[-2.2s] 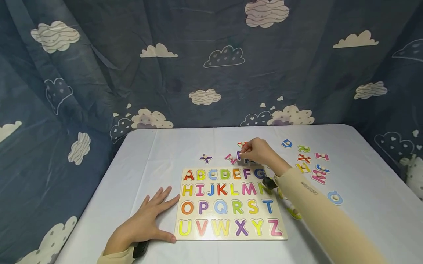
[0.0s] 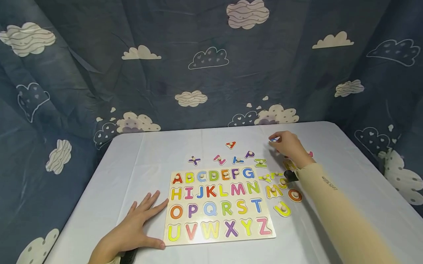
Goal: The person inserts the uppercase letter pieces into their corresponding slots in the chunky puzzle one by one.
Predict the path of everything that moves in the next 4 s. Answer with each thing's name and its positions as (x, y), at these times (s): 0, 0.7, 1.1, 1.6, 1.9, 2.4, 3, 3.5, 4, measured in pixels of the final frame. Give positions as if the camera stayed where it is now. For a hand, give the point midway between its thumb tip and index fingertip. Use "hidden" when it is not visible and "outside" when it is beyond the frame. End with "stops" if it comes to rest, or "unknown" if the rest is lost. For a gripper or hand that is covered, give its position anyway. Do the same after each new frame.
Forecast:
blue letter G piece: (275, 139) (273, 142) (271, 144) (270, 145) (270, 146) (266, 150) (258, 163) (249, 171) (247, 172)
right hand: (274, 142) (279, 144) (278, 146) (276, 147) (275, 147) (273, 151) (264, 163) (256, 170) (253, 172)

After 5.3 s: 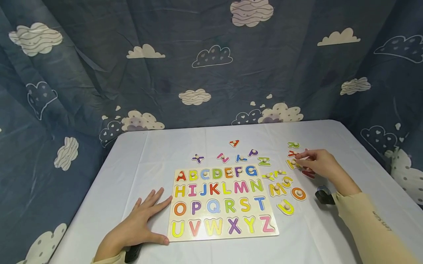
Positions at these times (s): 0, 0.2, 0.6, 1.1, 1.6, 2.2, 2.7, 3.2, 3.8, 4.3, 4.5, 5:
yellow letter H piece: (293, 164) (293, 164) (292, 164) (290, 165) (289, 164) (276, 157) (248, 158) (218, 168) (192, 181) (181, 189) stops
right hand: (301, 160) (301, 161) (298, 163) (296, 164) (295, 163) (282, 157) (256, 159) (226, 168) (200, 182) (190, 189) stops

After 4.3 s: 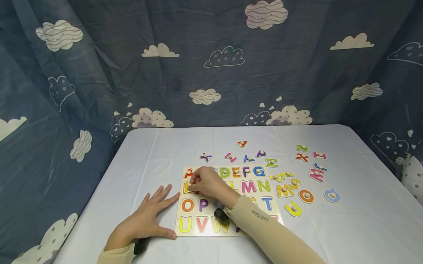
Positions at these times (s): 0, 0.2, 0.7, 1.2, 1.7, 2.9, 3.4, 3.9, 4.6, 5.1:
pink letter I piece: (319, 155) (319, 155) (319, 155) (319, 155) hidden (319, 155) (319, 155) (314, 150) (274, 155) (245, 166)
right hand: (197, 187) (196, 187) (195, 188) (236, 162) (300, 147) (327, 156) (327, 157) (321, 152) (279, 157) (252, 166)

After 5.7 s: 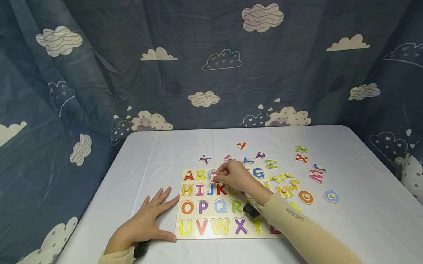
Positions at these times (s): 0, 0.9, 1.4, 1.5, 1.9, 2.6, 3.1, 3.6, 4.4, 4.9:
pink letter I piece: (215, 178) (200, 189) stops
blue letter J piece: (320, 168) (320, 168) (320, 168) (320, 168) (320, 168) (320, 168) (320, 168) (320, 169) (318, 167) (305, 161)
right hand: (222, 178) (207, 189) (206, 190) (206, 190) (215, 184) (297, 161) (328, 167) (327, 170) (326, 168) (314, 162)

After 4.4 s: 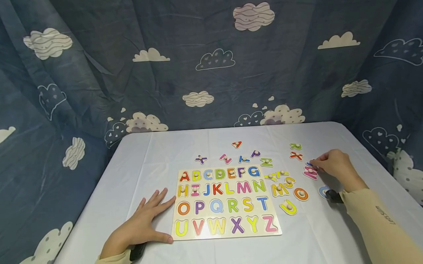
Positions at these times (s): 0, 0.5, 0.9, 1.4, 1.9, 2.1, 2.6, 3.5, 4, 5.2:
blue letter J piece: (312, 164) (299, 159) (272, 162) (235, 175) (213, 185) (208, 189) stops
red letter K piece: (297, 155) (297, 155) (297, 155) (297, 155) (297, 155) (297, 155) (297, 155) (296, 155) (295, 155) (287, 155)
right hand: (321, 165) (308, 159) (280, 162) (243, 175) (221, 184) (216, 187) (214, 190) (280, 157) (303, 157) (292, 156)

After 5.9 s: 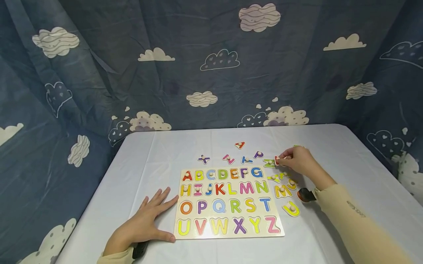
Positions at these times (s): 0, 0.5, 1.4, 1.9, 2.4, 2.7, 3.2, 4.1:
red letter K piece: (278, 161) (257, 170) (225, 186) (219, 188) stops
right hand: (283, 161) (264, 170) (232, 185) (225, 188) (225, 189) (232, 183) (260, 171) (293, 176)

